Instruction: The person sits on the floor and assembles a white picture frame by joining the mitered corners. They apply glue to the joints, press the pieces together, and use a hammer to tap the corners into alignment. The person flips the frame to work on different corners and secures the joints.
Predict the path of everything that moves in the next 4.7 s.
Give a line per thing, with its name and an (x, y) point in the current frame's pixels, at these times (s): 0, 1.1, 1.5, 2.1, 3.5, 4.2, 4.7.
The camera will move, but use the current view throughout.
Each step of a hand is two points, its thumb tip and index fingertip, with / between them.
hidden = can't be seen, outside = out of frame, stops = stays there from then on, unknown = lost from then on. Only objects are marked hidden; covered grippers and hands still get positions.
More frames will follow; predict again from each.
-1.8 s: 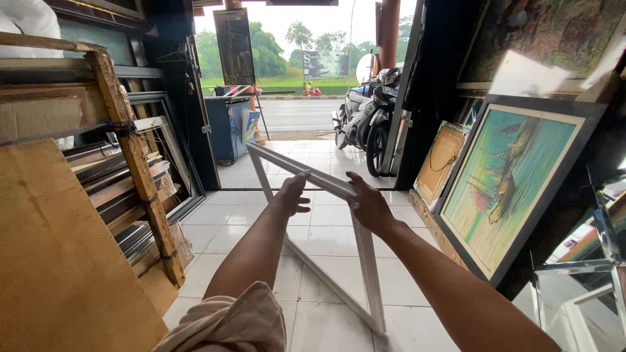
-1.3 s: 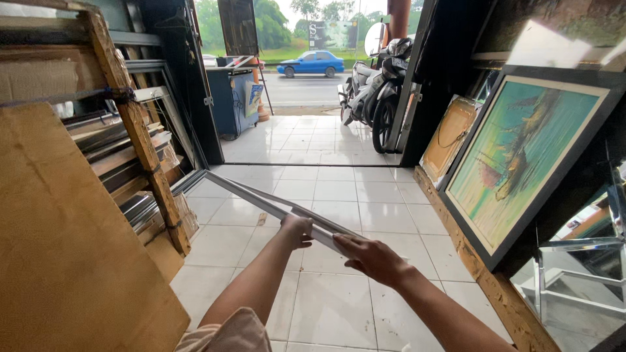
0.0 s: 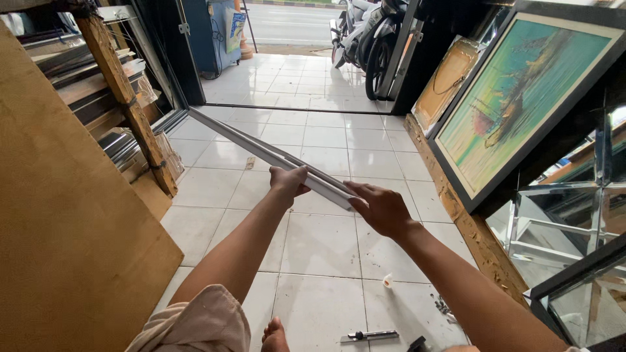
white picture frame: (279, 164) (307, 212) (312, 213) stops
small white glue bottle: (388, 282) (388, 282) (388, 282) (388, 282) (350, 297) (350, 298) (350, 303)
left hand: (307, 166)/(287, 172) (310, 283)/(282, 273) (332, 303)/(325, 269) (338, 308)/(336, 278) (346, 315)/(331, 279) unknown
right hand: (350, 196)/(344, 180) (344, 287)/(346, 306) (347, 289)/(350, 306) (349, 288)/(351, 309) (347, 299)/(353, 299) (348, 300)/(355, 305) (350, 305)/(357, 310)

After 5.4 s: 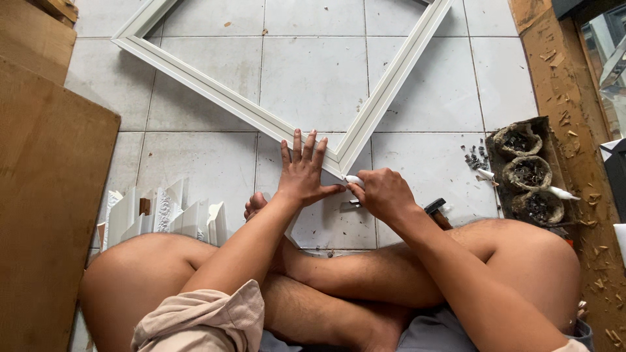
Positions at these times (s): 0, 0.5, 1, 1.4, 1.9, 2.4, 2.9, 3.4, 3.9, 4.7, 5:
white picture frame: (288, 42) (287, 40) (290, 42) (289, 44) (289, 47) (290, 45) (288, 38) (288, 36) (288, 35) (298, 35) (299, 35)
small white glue bottle: (354, 180) (410, 133) (411, 139) stops
left hand: (344, 190)/(325, 140) (332, 180)/(325, 137) (326, 176)/(324, 148) (326, 174)/(324, 148) (331, 175)/(326, 149) (331, 171)/(324, 144) (324, 163)/(319, 135) (322, 159)/(318, 134) stops
right hand: (353, 184)/(362, 188) (396, 142)/(404, 137) (402, 151)/(425, 127) (350, 170)/(346, 139) (353, 171)/(341, 141) (349, 170)/(340, 137) (345, 157)/(334, 129) stops

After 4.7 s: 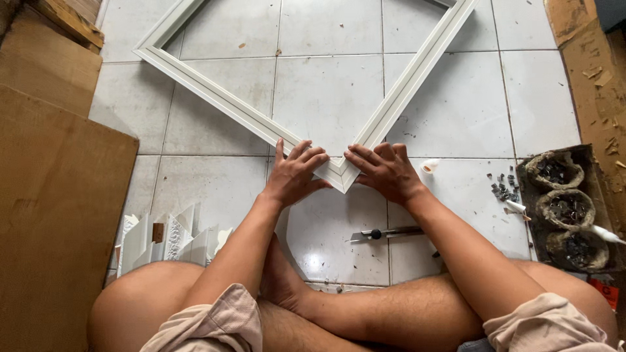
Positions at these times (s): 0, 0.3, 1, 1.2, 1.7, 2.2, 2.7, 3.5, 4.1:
white picture frame: (311, 57) (312, 57) (299, 46) stops
left hand: (330, 185)/(327, 158) (333, 187)/(328, 159) (338, 193)/(337, 184) (412, 196)/(395, 205) (480, 257)/(479, 225) (479, 253)/(477, 221) (475, 251)/(476, 219) (477, 251)/(477, 219) (460, 235)/(451, 219)
right hand: (357, 180)/(345, 150) (356, 181)/(345, 152) (400, 174)/(389, 156) (496, 162)/(496, 172) (569, 175)/(568, 167) (505, 184)/(501, 178) (505, 171)/(495, 167) (511, 169)/(503, 160) (500, 162)/(499, 159)

